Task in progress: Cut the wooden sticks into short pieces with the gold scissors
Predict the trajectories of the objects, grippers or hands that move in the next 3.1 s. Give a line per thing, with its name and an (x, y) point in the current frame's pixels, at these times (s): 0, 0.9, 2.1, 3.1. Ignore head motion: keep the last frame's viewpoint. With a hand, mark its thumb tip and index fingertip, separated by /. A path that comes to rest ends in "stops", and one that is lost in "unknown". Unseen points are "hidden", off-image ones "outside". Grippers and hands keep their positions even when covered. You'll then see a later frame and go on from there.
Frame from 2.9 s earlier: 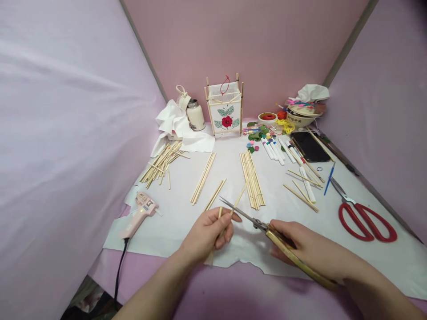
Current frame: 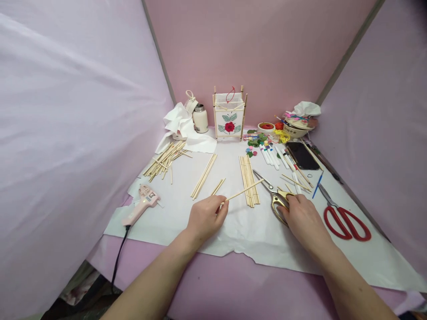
gold-handled scissors: (275, 195) (285, 203) stops
wooden stick: (230, 198) (241, 214) (231, 221) (215, 201)
wooden stick offcut: hidden hidden (275, 210) (293, 174)
left hand: (225, 204)/(227, 207) (237, 215)/(231, 218) (236, 222)/(241, 223) (221, 204)/(225, 203)
right hand: (283, 205)/(286, 204) (247, 215)/(249, 219) (269, 210)/(264, 216) (290, 173)/(286, 168)

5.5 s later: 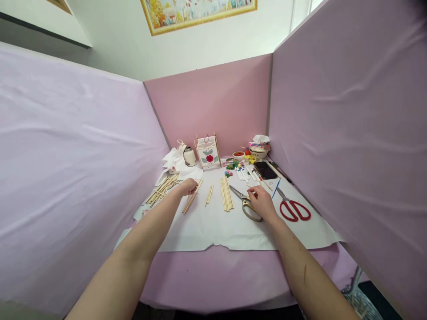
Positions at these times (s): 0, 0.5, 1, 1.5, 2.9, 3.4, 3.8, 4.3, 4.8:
long wooden stick: (191, 196) (191, 196) (202, 196) (216, 196) (224, 195) (223, 196) (206, 194) (207, 200) (207, 195)
right hand: (251, 192)/(247, 192) (253, 193)/(250, 193) (250, 194)/(248, 195) (212, 198)/(208, 191) (213, 205)/(213, 208) (211, 206)/(211, 208) (250, 202)/(252, 201) (253, 210)/(257, 210) (245, 206)/(250, 205)

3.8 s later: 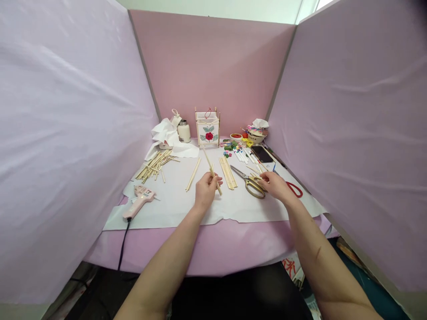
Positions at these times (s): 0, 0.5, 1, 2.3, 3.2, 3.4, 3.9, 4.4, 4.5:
long wooden stick: (212, 172) (212, 177) (213, 172) (213, 165) (223, 177) stops
left hand: (219, 176)/(218, 177) (216, 176)/(216, 176) (220, 177)/(219, 178) (215, 174)/(215, 170) (223, 185)/(225, 183) (223, 186)/(225, 183) (225, 185)/(228, 184) stops
right hand: (258, 180)/(259, 180) (256, 188)/(260, 188) (251, 184)/(255, 184) (240, 172)/(243, 174) (226, 194)/(222, 195) (226, 195)/(221, 195) (223, 193)/(221, 196) stops

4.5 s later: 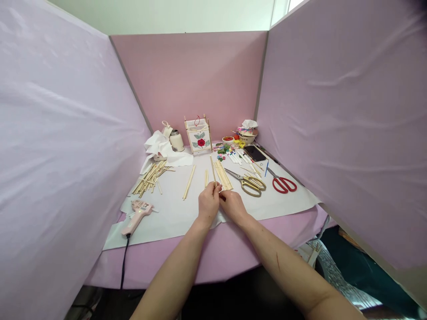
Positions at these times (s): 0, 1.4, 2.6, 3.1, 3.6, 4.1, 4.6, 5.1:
gold-handled scissors: (244, 180) (248, 183) (236, 189) (237, 188) (236, 189) (238, 190) (236, 189) (240, 195)
right hand: (218, 195)/(218, 203) (250, 193)/(256, 186) (236, 203)/(245, 192) (237, 200)/(246, 191) (238, 199)/(246, 192) (242, 199)/(249, 194) (235, 199)/(245, 200) (238, 204)/(249, 207)

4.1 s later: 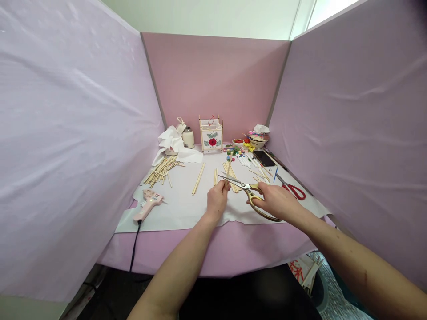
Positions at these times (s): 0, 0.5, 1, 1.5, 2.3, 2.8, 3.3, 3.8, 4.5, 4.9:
gold-handled scissors: (250, 190) (250, 189) (253, 195) (260, 199) (258, 204) (258, 203) (263, 206) (257, 202) stops
short wooden stick: hidden hidden hidden (226, 194) (223, 192) (223, 197) (224, 203) (225, 199) (226, 194) (228, 192)
long wooden stick: (226, 180) (226, 178) (230, 180) (236, 184) (235, 185) (240, 185) (239, 185) (236, 181) (239, 184) (238, 185)
left hand: (227, 186)/(230, 189) (225, 182)/(227, 185) (227, 183)/(228, 190) (233, 186)/(234, 195) (232, 186)/(232, 193) (235, 191)/(235, 198) (235, 192)/(234, 199) (233, 186)/(234, 192) (236, 189)/(237, 196) (237, 188)/(237, 195)
right hand: (254, 200)/(260, 195) (248, 198)/(256, 200) (250, 204)/(260, 207) (259, 209)/(266, 212) (256, 212)/(266, 217) (254, 209)/(260, 219) (261, 215)/(271, 220) (253, 208)/(262, 217) (258, 214)/(267, 218) (256, 212)/(266, 218)

